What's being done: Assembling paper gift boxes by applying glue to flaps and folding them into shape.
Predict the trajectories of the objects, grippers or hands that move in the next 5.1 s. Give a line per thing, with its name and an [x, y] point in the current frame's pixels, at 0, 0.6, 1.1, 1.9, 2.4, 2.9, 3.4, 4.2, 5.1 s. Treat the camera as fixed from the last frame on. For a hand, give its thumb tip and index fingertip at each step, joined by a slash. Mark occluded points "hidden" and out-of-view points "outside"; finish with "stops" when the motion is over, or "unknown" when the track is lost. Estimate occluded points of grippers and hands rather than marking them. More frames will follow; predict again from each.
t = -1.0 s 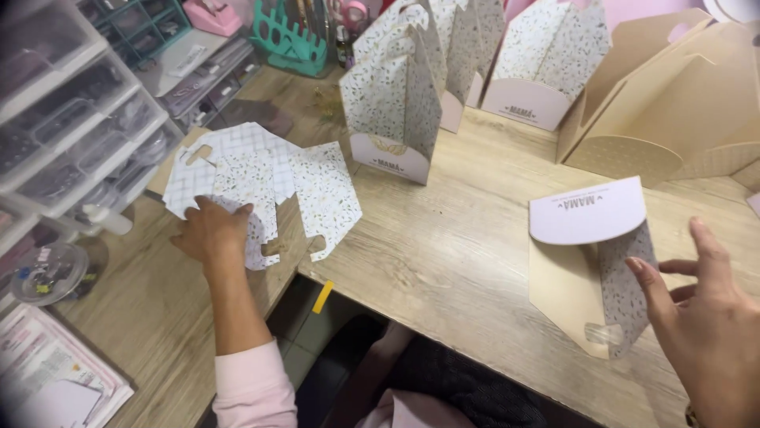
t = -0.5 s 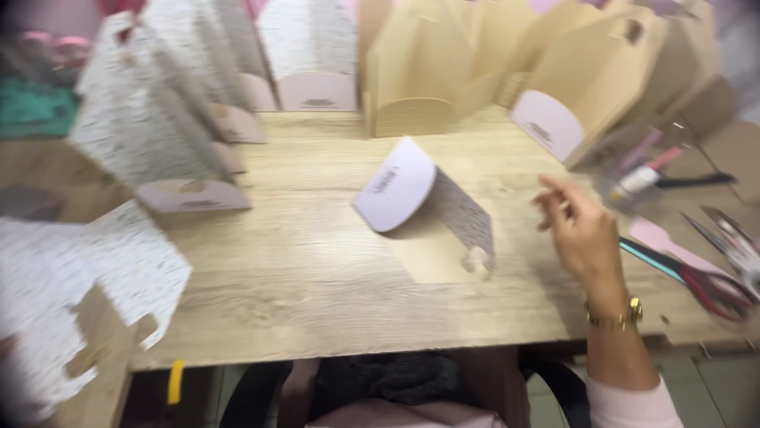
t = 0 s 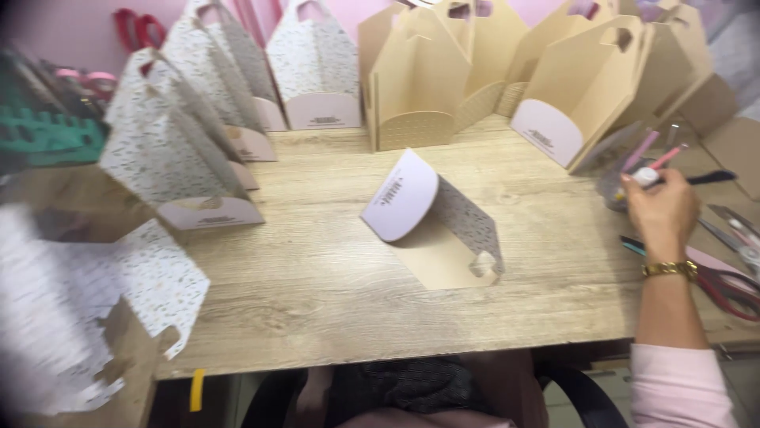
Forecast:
floral paper panel with white back: hidden [347, 260] [320, 258] [305, 283] stops
white glue bottle with yellow tip: [641, 180] [552, 206] [392, 271] [455, 308] [403, 331] [399, 327] [410, 320] [417, 342] [417, 321]
right hand: [621, 177]/[647, 179] [523, 236]/[569, 200] [379, 300]/[386, 280] [451, 309]/[458, 295] [397, 339]/[401, 333] [392, 332]/[397, 327] [405, 322]/[408, 322] [411, 345]/[417, 343] [414, 321]/[415, 323]

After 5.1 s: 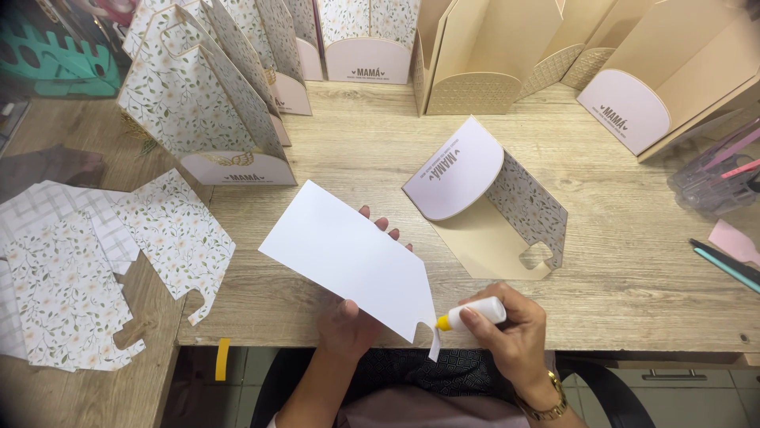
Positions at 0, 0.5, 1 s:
white glue bottle with yellow tip: [474, 314] [463, 280] [460, 258]
right hand: [464, 311]/[463, 311] [454, 275]/[458, 287] [450, 252]/[459, 270]

